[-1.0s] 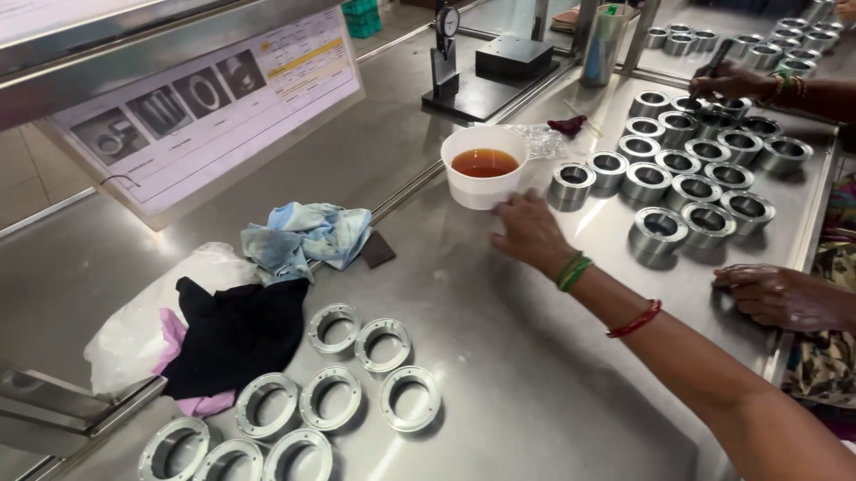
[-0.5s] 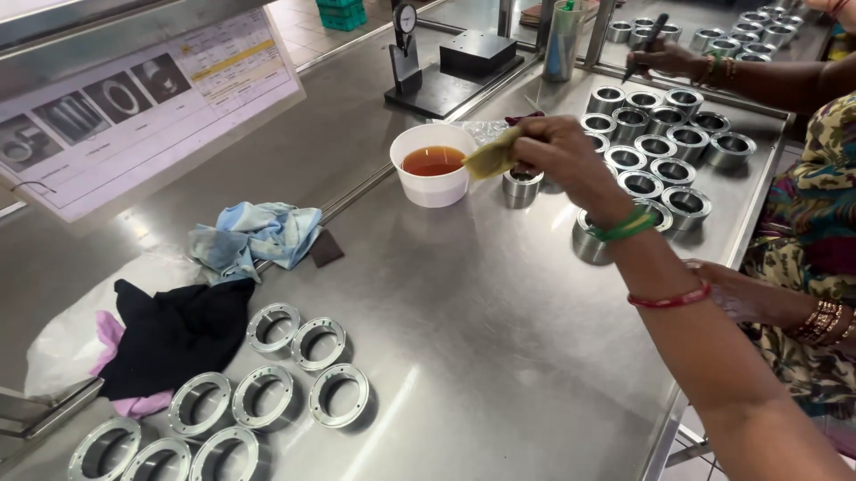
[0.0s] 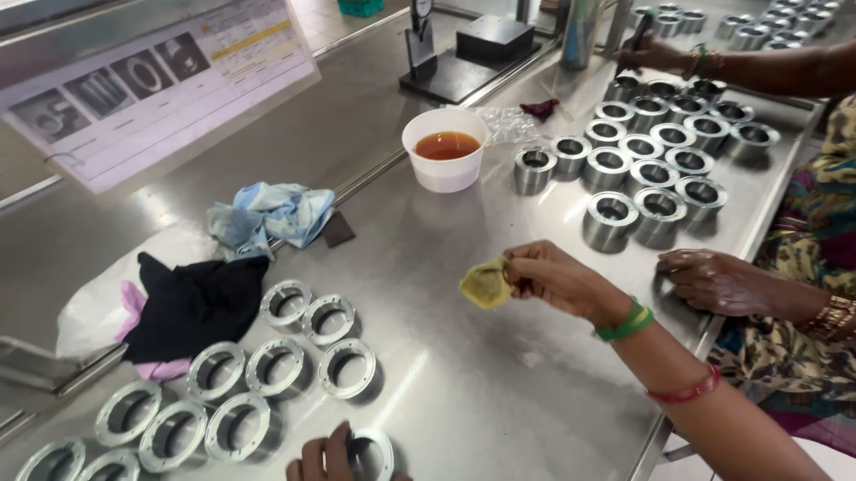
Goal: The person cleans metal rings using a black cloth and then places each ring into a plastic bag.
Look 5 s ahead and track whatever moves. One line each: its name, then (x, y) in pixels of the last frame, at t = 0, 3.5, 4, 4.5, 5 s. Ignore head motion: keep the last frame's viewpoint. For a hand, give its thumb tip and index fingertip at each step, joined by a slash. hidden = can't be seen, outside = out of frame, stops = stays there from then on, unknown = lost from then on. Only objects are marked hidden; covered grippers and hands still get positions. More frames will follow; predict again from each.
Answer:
small yellow cloth: (486, 283) (408, 236) stops
metal ring: (366, 457) (348, 475) (348, 475) (371, 465) outside
left hand: (397, 464)/(343, 428) outside outside outside outside
right hand: (505, 270)/(504, 283) (663, 411)/(625, 412) (631, 439)/(629, 390) outside/(338, 475) outside/(489, 439)

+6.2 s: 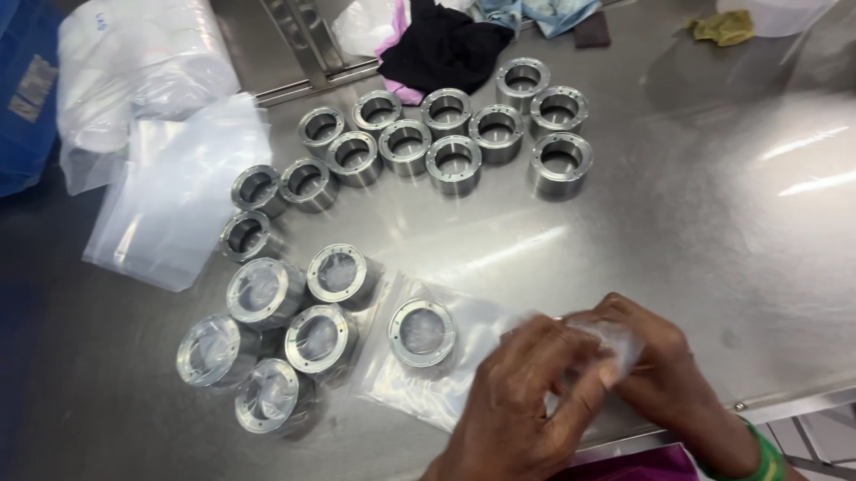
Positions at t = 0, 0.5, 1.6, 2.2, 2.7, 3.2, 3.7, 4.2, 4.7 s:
metal ring: (578, 350) (608, 317) (319, 281) stops
metal ring: (560, 160) (560, 160) (560, 160) (569, 223) (546, 347) (555, 343) (599, 338) (392, 248) (375, 239)
metal ring: (453, 162) (453, 162) (453, 162) (453, 162) (453, 162) (453, 162) (453, 162) (453, 162) (472, 195)
clear plastic bag: (595, 347) (613, 330) (319, 281) stops
clear plastic bag: hidden hidden (498, 362) (473, 357) (483, 365) (595, 353) (599, 342) (396, 247) (375, 239)
clear plastic bag: hidden hidden hidden hidden hidden hidden (454, 361) (454, 361) (477, 350)
left hand: (610, 380)/(594, 336) (623, 359)/(577, 317) (546, 417)/(532, 413) (548, 401)/(520, 392) (533, 340)/(519, 354) (547, 392)/(528, 322) (602, 366)/(586, 356) (565, 395)/(561, 372) (544, 397)/(531, 396)
right hand: (568, 355)/(565, 322) (632, 365)/(614, 323) (393, 237)/(394, 197) (566, 231)/(555, 193) (561, 339)/(571, 309) (603, 362)/(593, 360) (578, 376)/(606, 312) (399, 225)/(405, 215) (456, 231)/(461, 175)

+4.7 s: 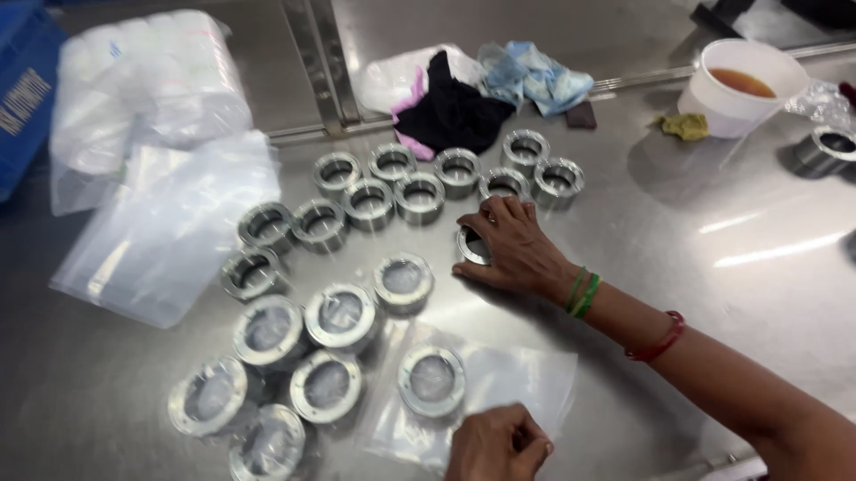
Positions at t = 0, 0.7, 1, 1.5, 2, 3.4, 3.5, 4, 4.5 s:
metal ring: (479, 243) (556, 400) (582, 407) (590, 408) (561, 392) (385, 272) stops
metal ring: (504, 187) (504, 187) (504, 187) (504, 187) (504, 187) (501, 205) (502, 236) (609, 392) (529, 409)
clear plastic bag: (488, 394) (482, 406) (468, 387) (597, 404) (587, 426) (385, 272) stops
left hand: (543, 443)/(530, 441) (511, 387)/(501, 397) (523, 394)/(518, 404) (578, 386)/(567, 398) (537, 421)/(528, 384) unknown
right hand: (458, 275)/(465, 223) (538, 409)/(544, 358) (591, 410)/(582, 348) (545, 450)/(545, 370) (575, 431)/(577, 438) (463, 234)/(483, 179) (473, 269)/(484, 208) (602, 408)/(576, 341) (558, 402)/(551, 361)

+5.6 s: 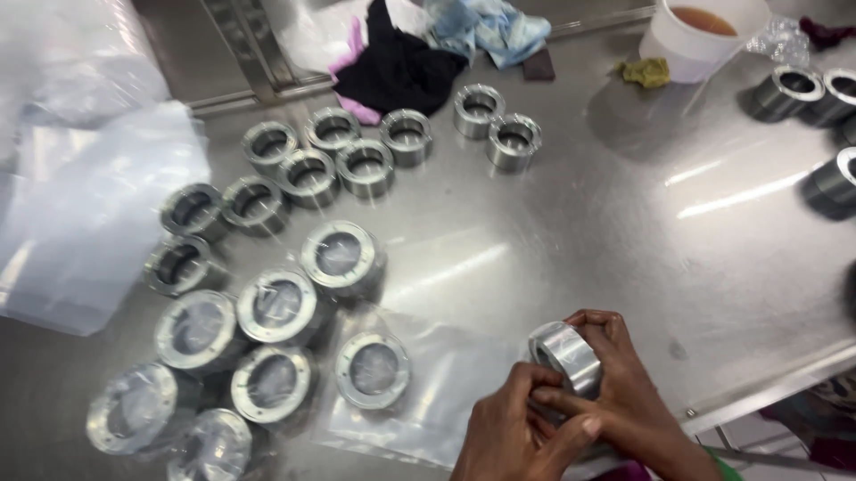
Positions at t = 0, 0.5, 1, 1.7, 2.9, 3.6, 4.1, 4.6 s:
metal ring: (564, 355) (438, 203) (401, 235) (401, 235) (401, 235) hidden hidden hidden
metal ring: (515, 139) (515, 139) (511, 176) (503, 369) (563, 343) (388, 215) (397, 207) (397, 207)
metal ring: (479, 108) (479, 108) (479, 108) (479, 108) (479, 108) (479, 108) (472, 99) (564, 322)
clear plastic bag: (564, 358) (439, 203) (401, 235) (401, 235) (401, 235) hidden hidden hidden
clear plastic bag: (421, 390) (421, 390) (416, 380) (470, 367) (568, 353) (383, 215) (397, 207) (397, 207)
clear plastic bag: hidden hidden hidden hidden (413, 379) (413, 379) (438, 365) (415, 362)
right hand: (537, 393)/(566, 319) (434, 178)/(437, 172) (487, 199)/(509, 147) (503, 360)/(523, 314) (538, 372)/(557, 306) (373, 190)/(379, 178) (450, 117)/(463, 84) (552, 355)/(543, 301)

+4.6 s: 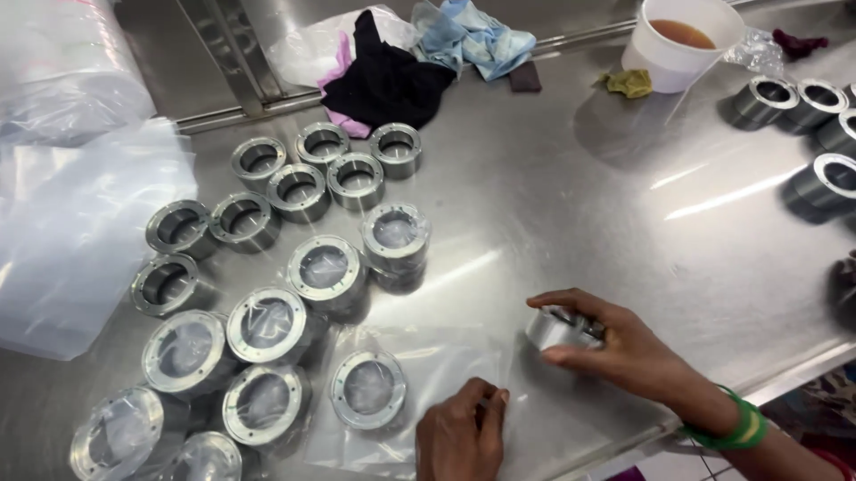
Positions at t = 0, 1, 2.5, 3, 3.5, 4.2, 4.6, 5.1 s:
metal ring: (562, 331) (512, 354) (432, 299) stops
metal ring: (396, 147) (396, 147) (394, 129) (450, 247) (532, 421) (512, 406) (512, 387) (507, 382)
metal ring: (354, 179) (354, 179) (354, 179) (465, 204) (508, 248) stops
clear plastic bag: (421, 381) (549, 372) (432, 299) stops
clear plastic bag: hidden hidden (458, 348) (428, 383) (411, 390) (538, 393) (517, 397) (507, 384)
left hand: (503, 391)/(496, 392) (497, 387)/(477, 339) unknown
right hand: (553, 365)/(540, 312) (533, 383)/(527, 377) (370, 162)/(373, 125) (488, 205)/(488, 184) (526, 455)/(504, 351) (543, 407)/(526, 369) (547, 430)/(528, 410) (474, 382)/(492, 361)

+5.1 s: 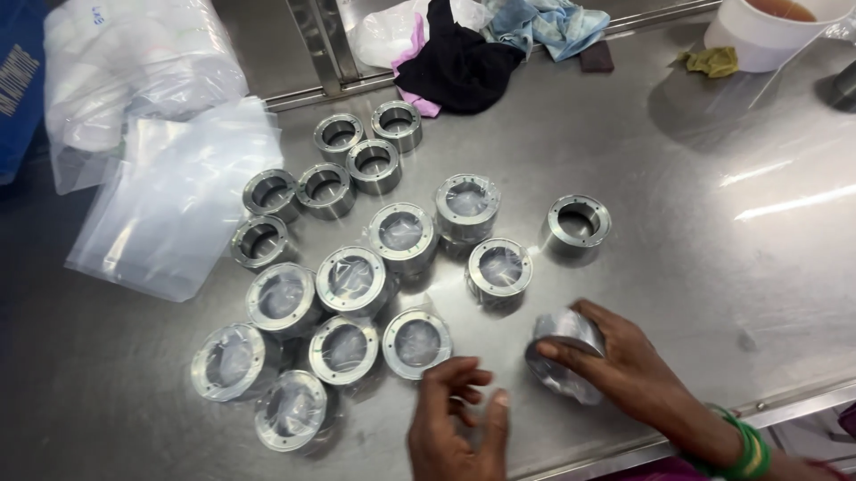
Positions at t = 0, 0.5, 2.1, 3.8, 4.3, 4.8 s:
metal ring: (350, 279) (350, 279) (350, 279) (350, 279) (331, 269) (174, 334)
metal ring: (400, 231) (400, 231) (400, 231) (400, 231) (376, 227) (235, 295)
metal ring: (467, 199) (467, 199) (467, 199) (463, 201) (441, 206) (298, 269)
metal ring: (567, 353) (330, 347) (344, 351) (344, 351) (347, 342) (257, 394)
metal ring wrapped in plastic: (417, 343) (417, 343) (417, 343) (417, 343) (424, 286) (315, 338)
metal ring wrapped in plastic: (281, 297) (281, 297) (281, 297) (281, 297) (261, 291) (99, 353)
metal ring wrapped in plastic: (229, 361) (229, 361) (229, 361) hidden (198, 346) (121, 405)
clear plastic bag: (350, 279) (350, 279) (350, 279) (350, 279) (331, 269) (174, 334)
clear plastic bag: (400, 231) (400, 231) (400, 231) (400, 231) (376, 227) (235, 295)
clear plastic bag: (467, 199) (467, 199) (467, 199) (463, 201) (441, 206) (298, 269)
clear plastic bag: (567, 355) (330, 347) (344, 351) (344, 351) (347, 342) (257, 394)
left hand: (507, 400)/(483, 369) (382, 409)/(325, 392) unknown
right hand: (536, 348)/(553, 333) (317, 351)/(324, 297) (521, 253)/(492, 175) (497, 292)/(467, 190) (464, 304)/(427, 218) (353, 370)/(288, 302)

